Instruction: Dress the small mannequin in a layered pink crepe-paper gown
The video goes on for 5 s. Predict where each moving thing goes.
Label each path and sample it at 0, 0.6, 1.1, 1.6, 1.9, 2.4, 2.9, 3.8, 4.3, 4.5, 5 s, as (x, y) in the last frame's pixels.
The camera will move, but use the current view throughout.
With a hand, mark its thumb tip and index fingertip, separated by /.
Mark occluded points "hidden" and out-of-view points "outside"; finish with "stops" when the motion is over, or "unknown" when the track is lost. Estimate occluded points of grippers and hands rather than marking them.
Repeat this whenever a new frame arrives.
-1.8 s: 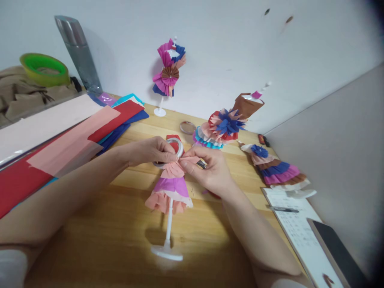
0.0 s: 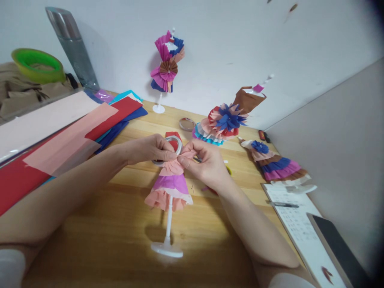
pleated peach-pink crepe paper piece: (175, 166) (176, 161) (174, 163) (174, 165) (174, 166) (175, 165) (174, 167) (175, 170) (175, 159) (176, 153) (174, 158)
white double-sided tape roll: (169, 149) (169, 147) (169, 146) (171, 146) (172, 146) (172, 145) (171, 146) (173, 147) (169, 140) (167, 138) (167, 142)
left hand: (178, 159)/(157, 162) (178, 154)/(156, 159) (178, 153)/(155, 157) (178, 156)/(157, 157) (179, 160)/(156, 157) (179, 158)/(157, 156) (180, 158)/(156, 156) (180, 163)/(157, 157) (177, 152)/(153, 152) (175, 148)/(153, 150) (175, 150)/(155, 155)

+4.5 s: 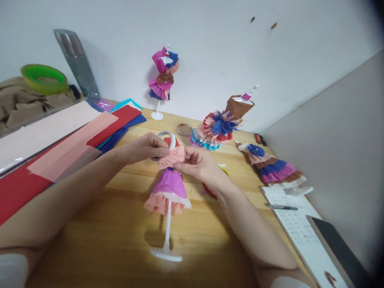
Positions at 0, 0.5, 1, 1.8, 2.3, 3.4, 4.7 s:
pleated peach-pink crepe paper piece: (173, 158) (171, 163) (170, 166) (172, 158) (173, 156) (174, 156) (168, 156)
white double-sided tape roll: (164, 144) (165, 148) (167, 149) (164, 147) (164, 146) (162, 153) hidden
left hand: (173, 153)/(152, 156) (172, 155)/(154, 160) (171, 160)/(152, 161) (171, 152)/(156, 160) (171, 147)/(159, 160) (182, 155)/(166, 165) (169, 151)/(163, 156)

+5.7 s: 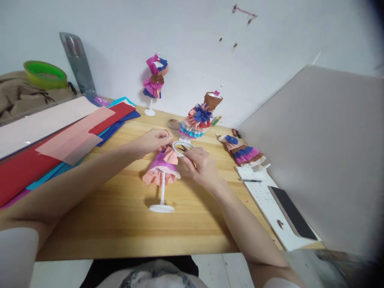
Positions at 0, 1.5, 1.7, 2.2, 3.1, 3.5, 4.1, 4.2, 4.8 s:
pleated peach-pink crepe paper piece: (170, 155) (177, 165) (174, 154) (174, 146) (180, 145) (180, 143) (182, 149) stops
white double-sided tape roll: (182, 148) (192, 158) (188, 144) (185, 138) (191, 130) (190, 129) (193, 134) stops
scissors with red and yellow handles: (185, 149) (185, 149) (185, 149) (195, 156) (197, 153) (197, 156) (195, 154) (195, 154) (191, 158)
left hand: (175, 140)/(171, 147) (177, 159)/(176, 159) (173, 152)/(169, 154) (173, 145)/(168, 149) (178, 140)/(173, 143) (176, 139)/(172, 141) (178, 145)/(176, 147) (178, 145)/(176, 147) (178, 145)/(175, 144)
right hand: (181, 157)/(178, 158) (232, 148)/(194, 145) (201, 151)/(197, 150) (198, 163)/(196, 154) (213, 158)/(190, 158) (213, 164)/(191, 162) (204, 161)/(180, 155) (202, 161)/(182, 158) (191, 159)/(181, 160)

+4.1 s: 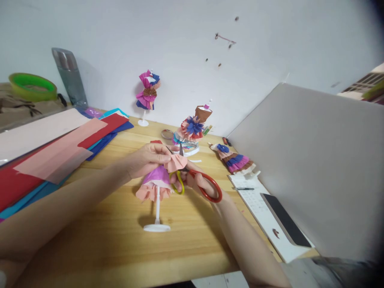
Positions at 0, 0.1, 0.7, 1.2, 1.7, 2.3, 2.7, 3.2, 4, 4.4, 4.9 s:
pleated peach-pink crepe paper piece: (176, 163) (177, 163) (176, 162) (164, 143) (169, 170) (170, 183) (169, 172) (175, 181) (172, 180) (173, 180) (178, 168)
white double-sided tape roll: (186, 150) (186, 150) (186, 151) (172, 137) (183, 157) (190, 177) (199, 197) (202, 190) stops
scissors with red and yellow handles: (190, 170) (189, 171) (185, 173) (200, 176) (193, 177) (207, 174) stops
left hand: (173, 160)/(170, 161) (172, 160)/(170, 161) (172, 159)/(168, 158) (163, 140)/(160, 142) (164, 167)/(163, 164) (172, 179)/(170, 179) (172, 170)/(168, 169) (170, 177)/(168, 179) (169, 174)/(169, 179) (167, 171)/(167, 174) (178, 175)/(175, 173)
right hand: (198, 175)/(175, 169) (197, 175)/(176, 172) (185, 174)/(175, 173) (196, 186)/(193, 176) (200, 172)/(196, 168) (190, 175)/(199, 189) (188, 181)/(195, 186) (186, 172)/(176, 169) (175, 175)/(179, 180) (173, 176)/(177, 181) (182, 167)/(180, 169)

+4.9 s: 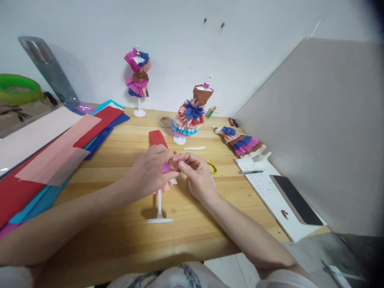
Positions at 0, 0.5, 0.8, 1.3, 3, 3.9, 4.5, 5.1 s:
pleated peach-pink crepe paper piece: (175, 162) (175, 157) (173, 162) (171, 174) (173, 175) (158, 192) (151, 200) (156, 200)
left hand: (176, 168)/(172, 166) (166, 156)/(166, 162) (167, 159)/(166, 163) (165, 158)/(160, 163) (157, 174)/(157, 166) (146, 177)/(143, 180) stops
right hand: (178, 161)/(177, 163) (175, 165)/(171, 160) (173, 168)/(168, 160) (169, 175)/(161, 157) (174, 169)/(179, 173) (160, 193)/(161, 195) (153, 196)/(151, 196) (158, 194)/(155, 196)

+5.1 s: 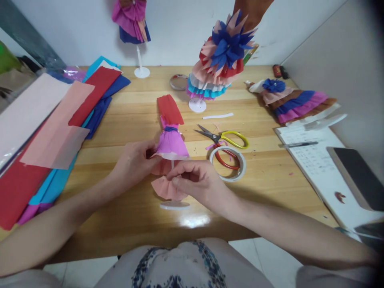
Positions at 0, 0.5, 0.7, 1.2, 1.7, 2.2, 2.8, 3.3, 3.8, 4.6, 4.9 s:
pleated peach-pink crepe paper piece: (168, 188) (166, 181) (168, 177) (169, 171) (166, 169) (166, 166) (165, 168) (166, 166) (169, 166) (172, 164) (176, 164)
left hand: (155, 158)/(150, 162) (157, 161)/(154, 165) (158, 161)/(153, 168) (157, 161)/(150, 168) (157, 161)/(152, 168) (156, 162)/(156, 168) (159, 161)/(155, 169) (157, 163)/(159, 166) (157, 172)/(158, 171) (164, 164)/(165, 169) (168, 163)/(163, 171)
right hand: (170, 181)/(167, 183) (170, 181)/(165, 187) (172, 179)/(166, 186) (171, 177)/(162, 173) (169, 182)/(162, 164) (174, 181)/(170, 167) (177, 186)/(169, 169) (178, 184)/(173, 169) (181, 178)/(180, 169) (182, 179)/(180, 168) (180, 175)/(179, 167)

